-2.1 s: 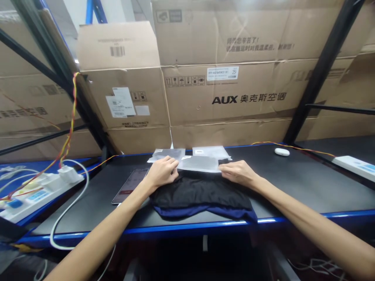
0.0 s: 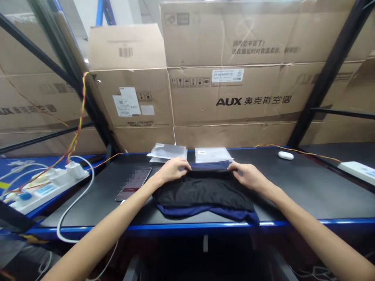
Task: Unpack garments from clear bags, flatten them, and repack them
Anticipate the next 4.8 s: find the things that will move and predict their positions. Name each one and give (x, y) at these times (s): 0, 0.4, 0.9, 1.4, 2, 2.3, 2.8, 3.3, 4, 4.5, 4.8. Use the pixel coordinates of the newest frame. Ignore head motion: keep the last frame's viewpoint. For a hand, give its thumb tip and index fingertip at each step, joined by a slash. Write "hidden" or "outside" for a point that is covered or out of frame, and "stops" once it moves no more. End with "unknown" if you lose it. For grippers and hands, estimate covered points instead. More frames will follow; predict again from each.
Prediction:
black garment: (203, 189) (204, 189) (204, 187) (203, 184) (196, 184) (196, 184) (202, 181) (220, 185) (223, 184) (229, 180) (224, 181)
left hand: (186, 170)/(191, 171) (184, 181)/(188, 180) (178, 199)/(179, 199) (179, 176)/(177, 174) (170, 180)/(156, 185) (169, 183)/(155, 192) (185, 165)/(183, 167) (211, 184)/(207, 180) (203, 173)/(200, 171) (241, 204)/(240, 183) (208, 186)/(208, 171)
right hand: (233, 173)/(227, 172) (237, 185)/(228, 181) (243, 201)/(238, 200) (233, 178)/(235, 175) (202, 199)/(196, 184) (202, 200)/(197, 188) (216, 188)/(211, 179) (232, 184)/(225, 176) (240, 185)/(235, 173) (251, 184)/(244, 175) (234, 181)/(226, 168)

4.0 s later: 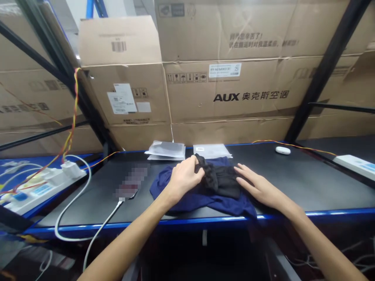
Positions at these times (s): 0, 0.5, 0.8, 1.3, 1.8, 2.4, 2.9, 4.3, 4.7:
black garment: (219, 179) (225, 175) (222, 177) (221, 178) (221, 178) (222, 179) (220, 178) (207, 179) (204, 173)
clear plastic bag with label: (211, 151) (211, 151) (211, 151) (211, 151) (211, 151) (206, 158) (200, 160) (205, 161) (206, 159)
left hand: (201, 170)/(198, 168) (239, 199)/(237, 178) (206, 182)/(206, 168) (193, 170)/(195, 166) (197, 160)/(198, 162) (191, 164)/(192, 164) (190, 173)/(199, 172) (193, 177)/(203, 169) (195, 173)/(194, 174)
right hand: (238, 181)/(233, 169) (248, 179)/(242, 171) (232, 177)/(223, 164) (223, 191)/(214, 175) (222, 191)/(214, 174) (223, 192)/(213, 177) (228, 195)/(213, 178) (214, 195)/(199, 180) (208, 178)/(202, 176)

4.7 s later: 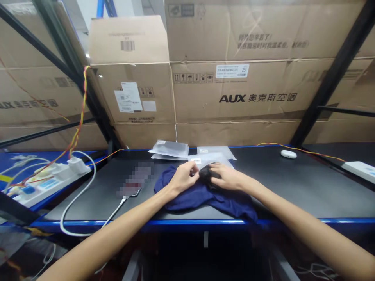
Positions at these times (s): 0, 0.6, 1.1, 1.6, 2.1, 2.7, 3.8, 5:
black garment: (208, 174) (208, 173) (210, 163) (211, 163) (209, 165) (210, 163) (211, 165) (180, 142)
clear plastic bag with label: (210, 160) (209, 161) (208, 159) (209, 159) (209, 163) (209, 163) (211, 165) (176, 141)
left hand: (198, 173)/(197, 174) (196, 174)/(196, 174) (195, 174)/(197, 174) (195, 174)/(197, 174) (191, 172)/(200, 167) (187, 171)/(200, 169) (197, 173)/(196, 175) (172, 147)/(180, 139)
right hand: (212, 179)/(205, 176) (208, 181)/(204, 171) (202, 169)/(200, 166) (208, 169)/(204, 169) (220, 178)/(213, 174) (229, 172)/(221, 171) (233, 177)/(228, 177) (231, 178)/(225, 176)

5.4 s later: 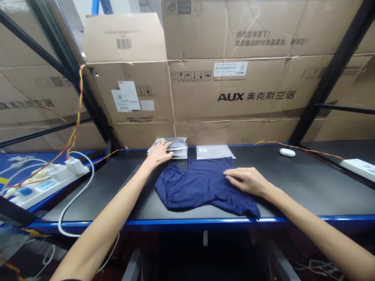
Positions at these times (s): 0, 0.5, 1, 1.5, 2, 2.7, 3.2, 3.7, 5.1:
navy blue garment: (205, 186) (206, 187) (205, 186) (206, 185) (207, 185) (208, 189) (205, 188) (204, 179) (203, 179)
left hand: (171, 152)/(172, 143) (198, 184)/(201, 169) (197, 185)/(201, 171) (192, 163)/(195, 159) (189, 162)/(195, 162) (186, 180)/(192, 176) (177, 203)/(179, 202) (178, 172)/(178, 170) (188, 162)/(193, 155)
right hand: (229, 178)/(223, 176) (213, 183)/(208, 170) unknown

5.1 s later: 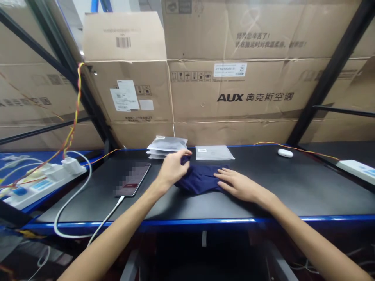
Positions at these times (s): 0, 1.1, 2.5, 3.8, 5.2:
navy blue garment: (203, 179) (206, 175) (213, 181) (216, 181) (210, 172)
left hand: (188, 162)/(193, 155) (187, 172)/(185, 169) (191, 182)/(191, 169) (195, 167)/(197, 168) (202, 167)/(203, 166)
right hand: (218, 184)/(213, 176) (228, 177)/(223, 168) (213, 185)/(207, 171) (223, 199)/(211, 176) (213, 179)/(206, 170)

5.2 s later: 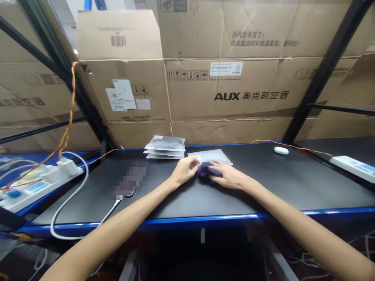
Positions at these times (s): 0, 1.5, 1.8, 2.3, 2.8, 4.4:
navy blue garment: (207, 170) hidden (206, 161) (206, 160) (204, 160) (211, 162)
left hand: (199, 166)/(201, 164) (197, 169)/(201, 168) (193, 168)/(198, 168) (198, 165)/(206, 157) (204, 169)/(208, 165) (199, 167)/(209, 161)

